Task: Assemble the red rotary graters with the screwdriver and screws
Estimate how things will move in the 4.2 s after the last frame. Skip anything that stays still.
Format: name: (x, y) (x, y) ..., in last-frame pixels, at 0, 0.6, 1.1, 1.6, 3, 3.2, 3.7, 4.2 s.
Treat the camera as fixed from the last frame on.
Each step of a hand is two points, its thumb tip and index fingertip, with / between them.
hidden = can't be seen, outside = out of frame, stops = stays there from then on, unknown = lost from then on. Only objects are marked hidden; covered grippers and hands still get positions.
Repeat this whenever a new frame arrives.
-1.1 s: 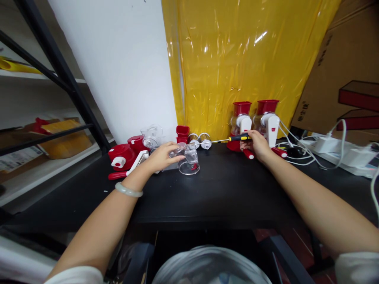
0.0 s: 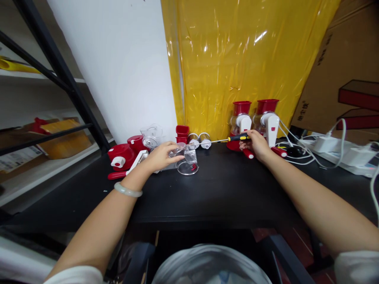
right hand: (245, 132)/(243, 134) (246, 132)/(244, 133) (247, 133)/(245, 132) (247, 132)/(245, 132) (247, 130)/(248, 130) (248, 127)/(247, 132) (249, 131)/(247, 131) (252, 130)/(245, 133)

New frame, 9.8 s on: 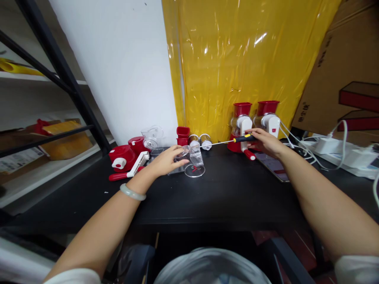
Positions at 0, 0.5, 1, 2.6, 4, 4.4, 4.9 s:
black and yellow screwdriver: (237, 140) (237, 139) (237, 140) (240, 139) (246, 130) (228, 145) (225, 147)
clear plastic grater housing: (189, 160) (190, 160) (189, 159) (191, 160) (189, 143) (183, 145) (176, 133)
left hand: (188, 161)/(190, 153) (188, 162)/(190, 152) (188, 162)/(190, 152) (189, 163)/(191, 153) (184, 161)/(178, 152) (176, 165)/(172, 146) (174, 144)/(169, 140)
right hand: (250, 133)/(247, 132) (253, 133)/(248, 131) (250, 129)/(247, 133) (254, 127)/(249, 130) (267, 121)/(263, 126) (239, 137)/(239, 138) (236, 141)/(236, 141)

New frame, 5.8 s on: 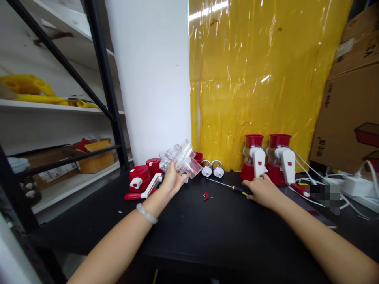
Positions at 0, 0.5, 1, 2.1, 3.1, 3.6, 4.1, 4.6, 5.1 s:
black and yellow screwdriver: (233, 188) (228, 186) (219, 185) stops
clear plastic grater housing: (186, 160) (199, 160) hidden (201, 154) (184, 167) (181, 167) (186, 165) stops
red grater base: (139, 178) (139, 178) (139, 180) (190, 189) (188, 195) stops
left hand: (178, 158)/(179, 160) (189, 160)/(196, 164) (151, 166)/(136, 155) (196, 186)/(188, 170) (193, 191)/(191, 178) (190, 194)/(187, 172) (191, 194)/(187, 173) (191, 194)/(189, 174) (190, 195)/(188, 176)
right hand: (247, 193)/(243, 186) (202, 175)/(213, 153) unknown

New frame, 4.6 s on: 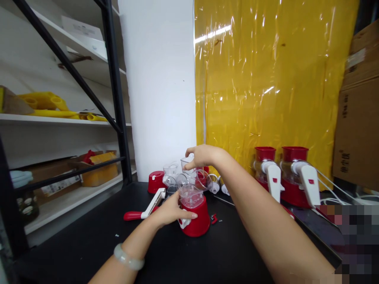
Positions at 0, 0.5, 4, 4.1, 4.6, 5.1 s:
clear plastic grater housing: (192, 181) (193, 181) (195, 181) (193, 179) (184, 175) (175, 171)
red grater base: (194, 218) (195, 218) (194, 217) (194, 217) (193, 209) (194, 201)
metal grater drum: (225, 187) (225, 187) hidden (226, 187) (214, 165) (199, 165)
left hand: (198, 217)/(195, 191) (197, 218)/(194, 193) (199, 206)/(190, 188) (198, 203)/(189, 188) (195, 194)/(187, 186) (189, 186)/(189, 184)

